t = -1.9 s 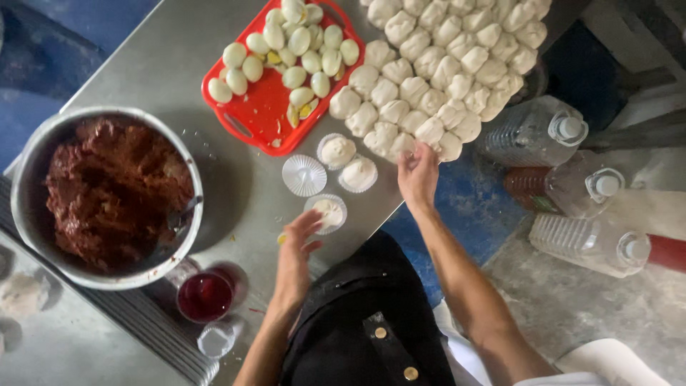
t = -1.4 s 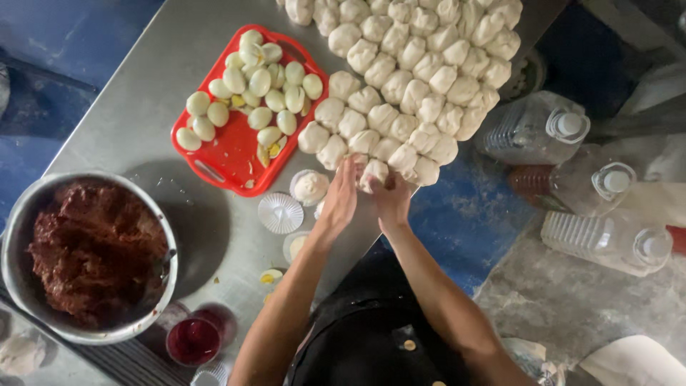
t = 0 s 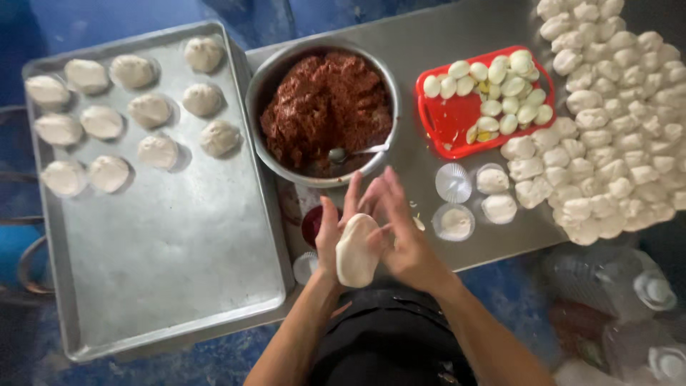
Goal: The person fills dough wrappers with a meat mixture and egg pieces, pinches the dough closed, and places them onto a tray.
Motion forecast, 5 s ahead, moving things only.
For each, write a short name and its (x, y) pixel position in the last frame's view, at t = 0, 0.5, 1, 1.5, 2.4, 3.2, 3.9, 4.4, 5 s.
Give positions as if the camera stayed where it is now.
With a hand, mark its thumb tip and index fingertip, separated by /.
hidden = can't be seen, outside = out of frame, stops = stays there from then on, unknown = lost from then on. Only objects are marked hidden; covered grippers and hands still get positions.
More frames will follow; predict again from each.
white dough ball / bun: (358, 250) (326, 269) (302, 249) (284, 208) (278, 201) (295, 176) (312, 184) (311, 183) (305, 185)
metal spoon: (357, 152) (357, 152) (320, 161) (317, 181) (328, 168) (336, 170) (339, 162) (338, 166) (342, 158)
left hand: (326, 201)/(362, 177) (336, 271)/(344, 268) (299, 245)/(313, 241) (277, 206)/(288, 202) (269, 196)/(276, 188) (285, 171)/(293, 164) (314, 179)/(317, 170) (308, 176)/(313, 170) (305, 181)/(309, 173)
right hand: (393, 234)/(383, 191) (344, 195)/(342, 187) (335, 166)/(336, 160) (331, 180)/(327, 182) (348, 173)/(343, 168) (361, 193)/(346, 174) (358, 179)/(349, 164) (356, 178)/(347, 164) (363, 171)/(356, 159)

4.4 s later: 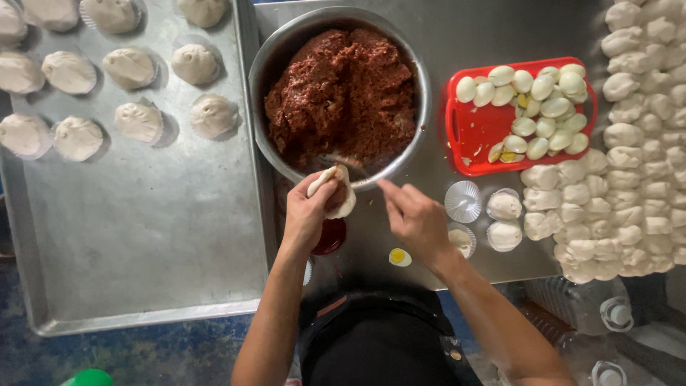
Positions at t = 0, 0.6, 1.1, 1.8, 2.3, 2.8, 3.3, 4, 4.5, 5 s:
white dough ball / bun: (334, 192) (328, 196) (328, 202) (330, 186) (340, 196) (330, 191) (325, 191) (359, 229) (392, 237) (411, 245)
metal spoon: (367, 175) (371, 164) (362, 177) (369, 195) (383, 168) (376, 203) (382, 170) (395, 164) stops
boiled egg wedge: (415, 240) (415, 240) (415, 240) (415, 240) (415, 240) (415, 240) (415, 240) (417, 234) (423, 227) (402, 236)
left hand: (331, 181)/(336, 172) (327, 187)/(332, 176) (327, 194)/(333, 185) (316, 185)/(327, 164) (347, 199)/(346, 181) (335, 193)/(331, 173) (329, 196)/(322, 170) (364, 235)/(358, 208) (399, 241)/(397, 222) (414, 244)/(419, 226)
right hand: (388, 197)/(380, 179) (396, 188)/(391, 172) (394, 192)/(385, 182) (400, 219)/(390, 198) (413, 194)/(406, 177) (408, 224)/(399, 206) (402, 193)/(398, 177) (425, 245)/(423, 228) (434, 237)/(433, 228) (439, 259)/(438, 243)

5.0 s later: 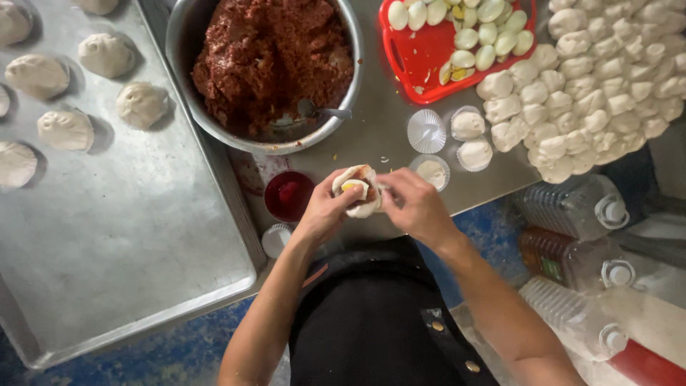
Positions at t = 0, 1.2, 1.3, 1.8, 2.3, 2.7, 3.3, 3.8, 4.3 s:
white dough ball / bun: (357, 191) (351, 197) (354, 206) (357, 200) (355, 207) (351, 182) (350, 180) (341, 183) (332, 207)
boiled egg wedge: (354, 188) (338, 204) (341, 210) (344, 200) (348, 190) (350, 183) hidden hidden hidden
left hand: (358, 188)/(362, 171) (347, 204)/(348, 174) (346, 211)/(354, 181) (359, 198)/(366, 179) (354, 209)/(367, 181) (340, 191)/(339, 153) (336, 187)/(337, 154) (315, 197)/(329, 159) (314, 223)/(332, 177)
right hand: (382, 194)/(377, 179) (378, 202)/(381, 182) (383, 204)/(378, 178) (372, 205)/(367, 175) (358, 211)/(354, 192) (366, 193)/(371, 181) (357, 190)/(363, 172) (354, 196)/(358, 175) (356, 206)/(353, 190)

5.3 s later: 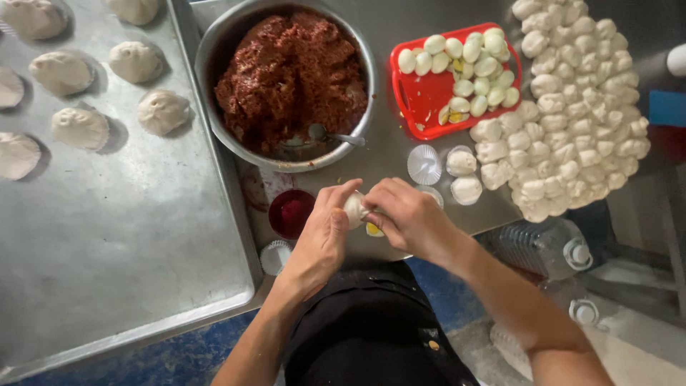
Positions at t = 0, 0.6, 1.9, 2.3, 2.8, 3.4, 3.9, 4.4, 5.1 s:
white dough ball / bun: (354, 209) (376, 227) (424, 170) (423, 165) stops
white dough ball / bun: (496, 175) (496, 175) (496, 175) (502, 178) (489, 174) (367, 205) (334, 222) (322, 231) (248, 211)
metal spoon: (336, 136) (336, 136) (336, 136) (336, 136) (336, 136) (336, 136) (336, 136) (320, 133) (289, 155)
stack of white paper liners: (424, 164) (424, 164) (378, 180) (387, 174) (386, 158) stops
left hand: (336, 208)/(360, 183) (359, 207)/(372, 197) (355, 154)/(375, 162) (371, 157)/(372, 160) (380, 160)/(407, 161) (319, 144)/(382, 114) (306, 153)/(343, 143) (330, 236)/(332, 231) (239, 210)/(252, 201)
right hand: (368, 215)/(369, 201) (382, 242)/(384, 206) (418, 180)/(437, 156) (491, 184)/(513, 175) (474, 201)/(483, 189) (329, 147)/(393, 116) (356, 224)/(359, 205) (332, 134)/(343, 121) (298, 152)/(295, 148)

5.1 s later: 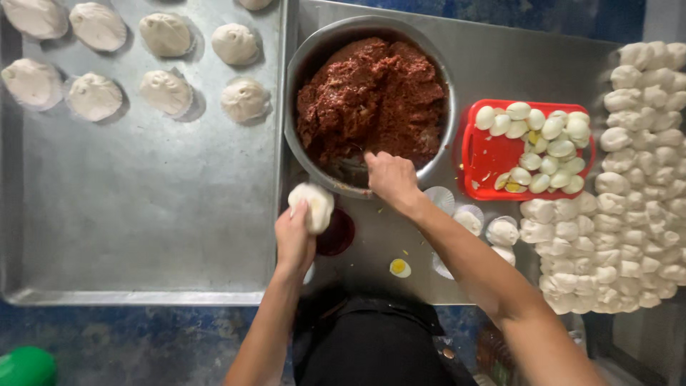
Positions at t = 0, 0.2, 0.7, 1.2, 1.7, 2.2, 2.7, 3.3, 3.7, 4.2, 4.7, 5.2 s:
white dough ball / bun: (312, 207) (314, 190) (339, 164) (315, 184) (329, 189) (365, 172) (395, 207) (408, 270) (417, 271) (424, 272) (420, 273) (416, 261)
metal spoon: (361, 164) (357, 164) (359, 167) (368, 161) (362, 167) (381, 178) (418, 167) stops
boiled egg half: (400, 268) (400, 268) (400, 268) (400, 268) (400, 268) (400, 268) (400, 268) (419, 263) (429, 270) (427, 266) (419, 266) (408, 247)
left hand: (302, 202)/(315, 196) (308, 183)/(318, 177) (313, 154)/(337, 146) (297, 172)/(312, 165) (315, 176)/(328, 168) (358, 164)/(359, 154) (359, 188)/(376, 180) (402, 257)/(407, 253) (405, 253)/(413, 249) (423, 266)/(425, 249) (416, 269)/(420, 248) (416, 261)/(419, 238)
right hand: (374, 166)/(371, 161) (371, 173)/(366, 170) (381, 196)/(372, 178) (388, 175)/(382, 162) (386, 189)/(377, 176) (409, 210)/(407, 186) (465, 213)/(466, 200) (420, 265)/(424, 258) (431, 276)/(436, 266) (440, 288)/(440, 274) (443, 285)/(449, 271) (449, 270)/(452, 263)

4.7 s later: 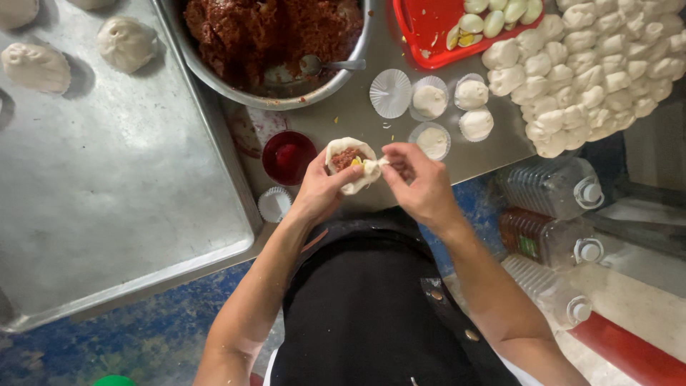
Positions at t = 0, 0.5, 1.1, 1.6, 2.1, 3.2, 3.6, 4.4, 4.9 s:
white dough ball / bun: (352, 164) (335, 148) (341, 138) (344, 143) (355, 155) (356, 159) (354, 143) (357, 140) (347, 156)
boiled egg half: (360, 163) (335, 144) (343, 144) (348, 147) (359, 159) hidden hidden hidden hidden
left hand: (357, 167)/(357, 146) (346, 155)/(343, 132) (347, 147)/(336, 122) (351, 152)/(342, 123) (352, 161)/(361, 131) (347, 169)/(333, 122) (351, 149)/(348, 120) (345, 149)/(343, 117) (329, 169)/(344, 129)
right hand: (382, 168)/(383, 151) (379, 148)/(380, 140) (366, 151)/(375, 141) (376, 154)/(380, 141) (380, 163)/(384, 151) (370, 165)/(376, 155) (365, 158)/(368, 135) (363, 159)/(363, 143) (371, 163)/(366, 146)

